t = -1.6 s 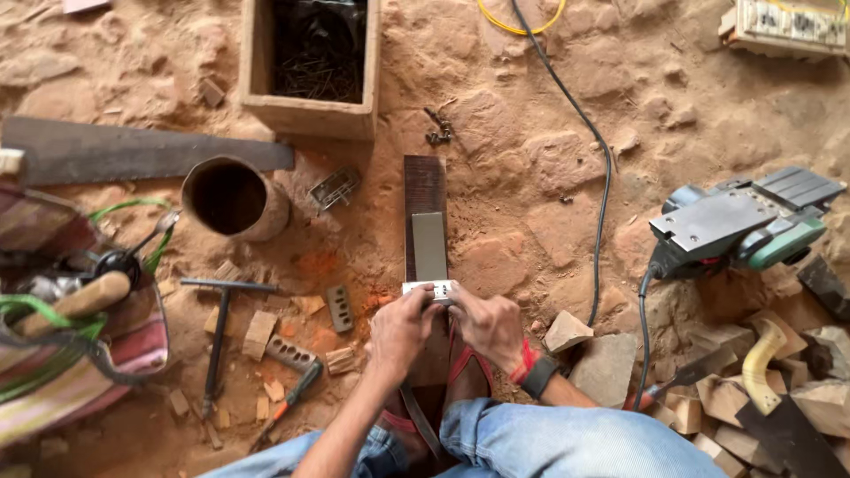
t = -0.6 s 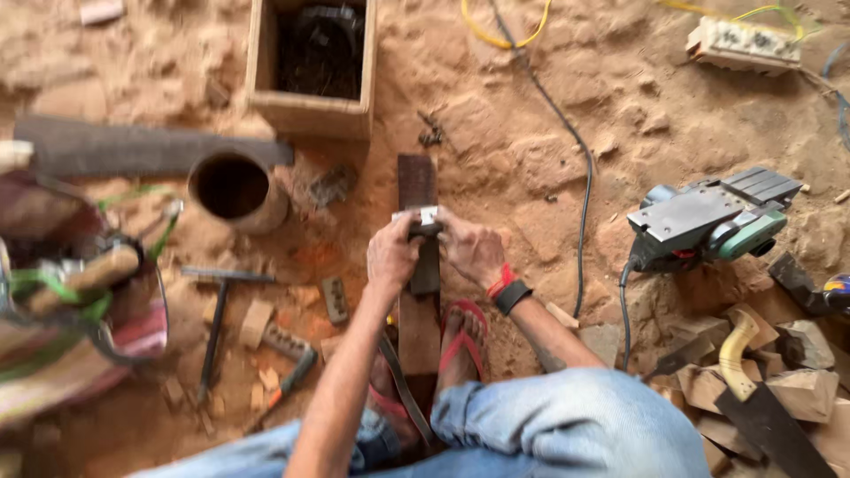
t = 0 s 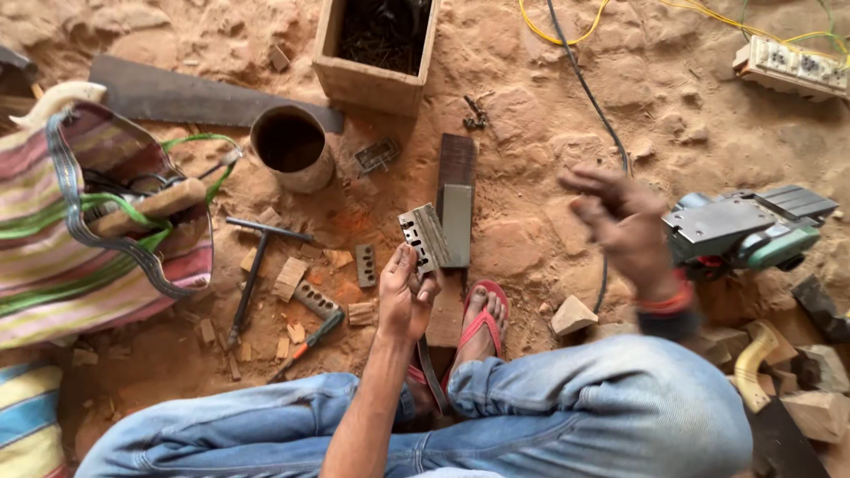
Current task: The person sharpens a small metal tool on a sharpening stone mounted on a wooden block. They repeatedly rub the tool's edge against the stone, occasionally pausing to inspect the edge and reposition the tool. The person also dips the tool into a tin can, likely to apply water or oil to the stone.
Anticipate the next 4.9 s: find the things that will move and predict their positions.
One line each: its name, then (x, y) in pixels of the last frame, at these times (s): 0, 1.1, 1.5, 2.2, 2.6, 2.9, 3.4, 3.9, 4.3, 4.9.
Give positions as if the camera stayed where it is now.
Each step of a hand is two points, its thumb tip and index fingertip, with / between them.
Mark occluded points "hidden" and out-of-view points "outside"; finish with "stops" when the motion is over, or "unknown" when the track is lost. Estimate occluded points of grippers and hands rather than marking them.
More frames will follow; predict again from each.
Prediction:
metal blade holder with planer blades: (425, 239) (420, 289) (340, 217) (358, 125) (365, 85) (370, 60) outside hidden hidden hidden
left hand: (404, 249)/(417, 250) (395, 292)/(440, 283) (324, 221)/(343, 223) (314, 127)/(314, 125) (306, 146)/(303, 138) (304, 145)/(303, 136) (307, 150)/(301, 139) (310, 145)/(309, 136) (310, 144)/(307, 132) (316, 159)/(307, 142)
right hand: (577, 199)/(578, 168) (520, 306)/(495, 257) (522, 295)/(487, 244) (482, 285)/(450, 239) (472, 286)/(441, 243) (468, 285)/(445, 247) (472, 285)/(446, 250) (476, 291)/(445, 246) (480, 292)/(444, 248) (476, 289)/(442, 240)

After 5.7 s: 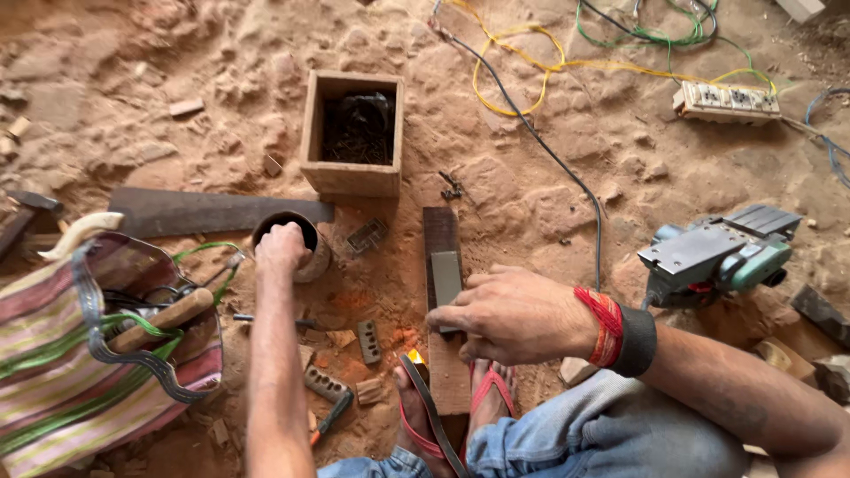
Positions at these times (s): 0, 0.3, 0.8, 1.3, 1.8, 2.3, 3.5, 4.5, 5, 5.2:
metal blade holder with planer blades: hidden hidden (271, 232) (255, 226) (198, 191) (248, 236) (441, 285) (459, 323) (461, 329) (464, 335)
left hand: (312, 250)/(299, 234) (313, 251)/(298, 235) (262, 238)/(257, 217) (243, 243)/(243, 221) (205, 212)/(177, 204) (260, 242)/(229, 238) (428, 301)/(425, 281) (447, 336)/(450, 314) (450, 344)/(456, 324) (457, 351)/(462, 333)
right hand: (468, 361)/(432, 322) (466, 359)/(431, 318) (465, 361)/(426, 319) (463, 362)/(429, 322) (464, 362)/(425, 319) (466, 355)/(427, 310) (463, 260)/(456, 255) (484, 345)/(466, 302) (474, 351)/(462, 301) (475, 354)/(462, 301)

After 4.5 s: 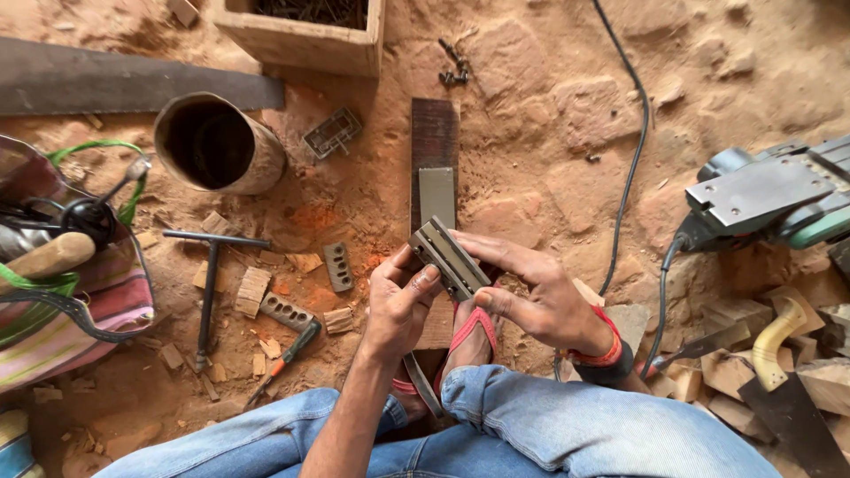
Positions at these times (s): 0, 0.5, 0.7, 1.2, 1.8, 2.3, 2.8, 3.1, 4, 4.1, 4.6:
metal blade holder with planer blades: (450, 259) (451, 264) (454, 269) (454, 275) (452, 276) (446, 264) (453, 257) (453, 257) (467, 252) stops
left hand: (434, 268)/(439, 238) (436, 276)/(445, 248) (444, 284)/(451, 259) (442, 283)/(454, 257) (436, 285)/(445, 253) (433, 275)/(437, 247) (443, 268)/(447, 241) (441, 268)/(451, 238) (452, 263)/(467, 240) (451, 262)/(467, 239) (452, 259)/(462, 233)
right hand: (479, 298)/(463, 240) (465, 300)/(456, 234) (466, 302)/(457, 233) (470, 300)/(460, 233) (478, 313)/(469, 242) (477, 292)/(472, 263) (484, 285)/(481, 259) (479, 292)/(478, 262) (486, 277)/(489, 235) (484, 277)/(487, 236) (490, 277)/(497, 231)

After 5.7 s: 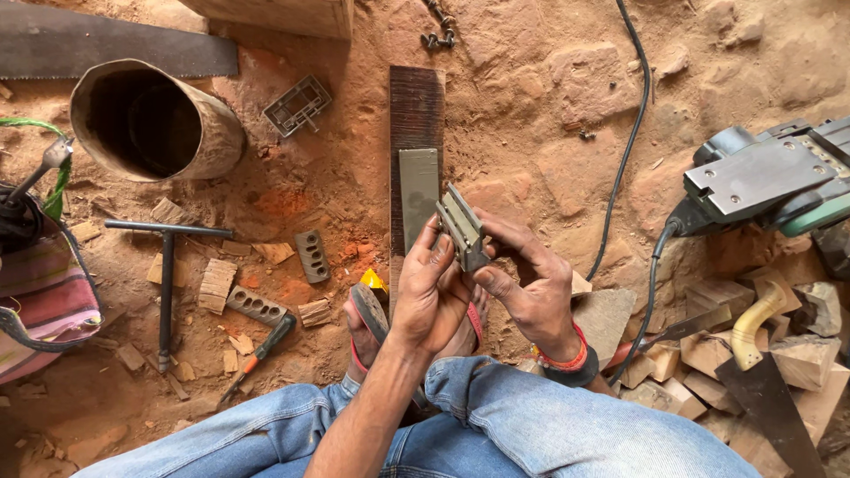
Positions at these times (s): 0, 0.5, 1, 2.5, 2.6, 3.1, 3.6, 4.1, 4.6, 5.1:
metal blade holder with planer blades: (462, 227) (462, 226) (459, 228) (451, 242) (451, 242) (450, 240) (441, 233) (443, 230) (441, 236) (443, 240)
left hand: (444, 239)/(453, 209) (444, 239)/(452, 208) (451, 250)/(418, 195) (413, 225)/(422, 204) (412, 228)/(423, 207) (395, 226)/(419, 205) (415, 231)/(412, 210) (473, 273)/(418, 190) (463, 288)/(425, 188) (455, 297)/(430, 188)
right hand: (478, 275)/(485, 221) (477, 275)/(483, 223) (486, 276)/(486, 228) (470, 284)/(473, 244) (471, 283)/(472, 243) (468, 280)/(469, 239) (463, 283)/(467, 241) (464, 273)/(468, 236) (458, 281)/(467, 245) (455, 287)/(468, 246)

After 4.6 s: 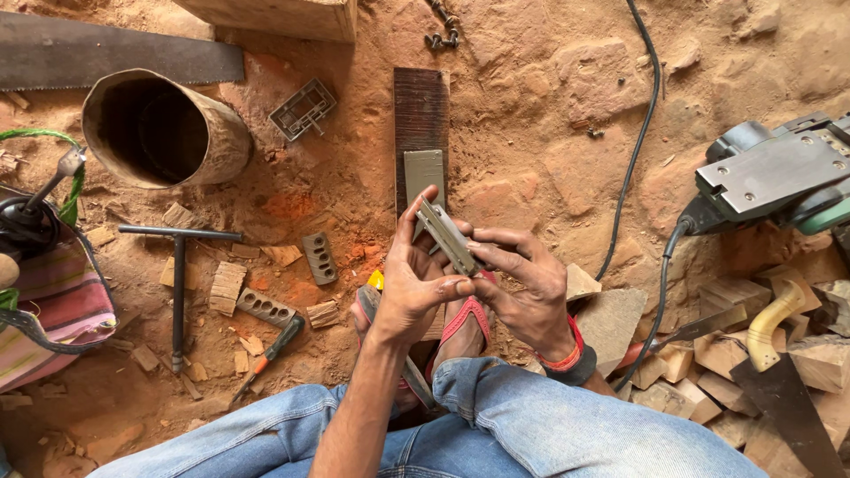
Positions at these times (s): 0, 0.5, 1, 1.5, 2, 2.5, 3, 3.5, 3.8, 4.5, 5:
metal blade holder with planer blades: (446, 238) (449, 241) (441, 227) (405, 206) (409, 201) (413, 190) (422, 216) (420, 213) (425, 145) (420, 175) (421, 154)
left hand: (469, 289)/(431, 189) (461, 298)/(435, 189) (448, 248)/(418, 192) (422, 230)/(381, 187) (407, 215)/(419, 198) (415, 196)/(409, 179) (425, 218)/(422, 202) (425, 210)/(425, 198) (415, 149)/(420, 134) (421, 176)/(416, 155) (430, 159)/(428, 140)
right hand: (465, 282)/(473, 246) (461, 288)/(474, 247) (462, 272)/(465, 238) (480, 248)/(474, 221) (432, 228)/(431, 192) (420, 208)/(418, 174) (427, 230)/(419, 200) (422, 221)/(408, 191) (418, 160)/(410, 134) (427, 182)/(416, 151) (432, 160)/(415, 133)

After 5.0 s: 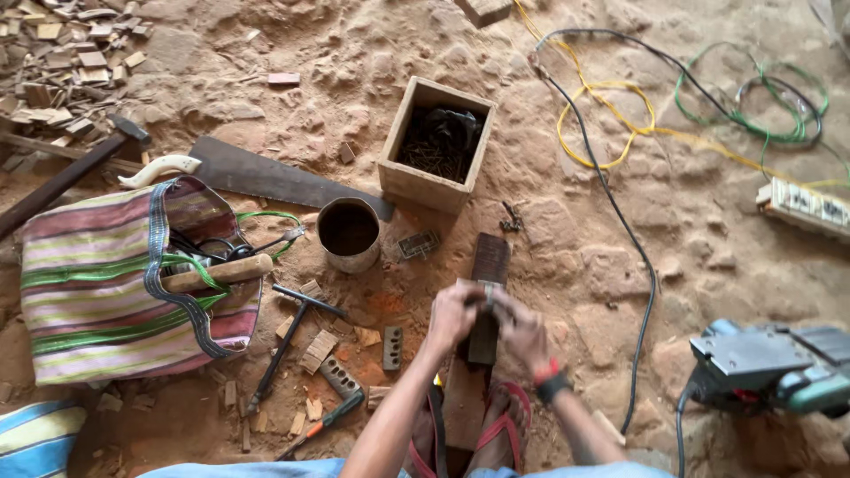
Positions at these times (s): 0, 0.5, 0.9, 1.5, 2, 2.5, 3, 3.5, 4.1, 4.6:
metal blade holder with planer blades: (482, 297) (486, 289) (465, 306) (472, 301) (472, 314) (470, 338) (472, 343) (475, 326) (476, 328) (484, 292)
left hand: (485, 306)/(487, 292) (484, 294)/(482, 280) (472, 322)/(469, 309) (473, 308)/(469, 298) (473, 324)/(470, 314) (476, 347)/(474, 332) (479, 351)/(476, 335) (479, 335)/(478, 320) (480, 336)/(481, 321) (491, 298)/(487, 284)
right hand: (492, 299)/(483, 280) (479, 294)/(465, 276) (479, 319)/(472, 294) (479, 310)/(468, 287) (475, 322)/(471, 306) (477, 348)/(471, 322) (477, 350)/(474, 325) (483, 337)/(481, 312) (486, 340)/(480, 315) (488, 304)/(486, 283)

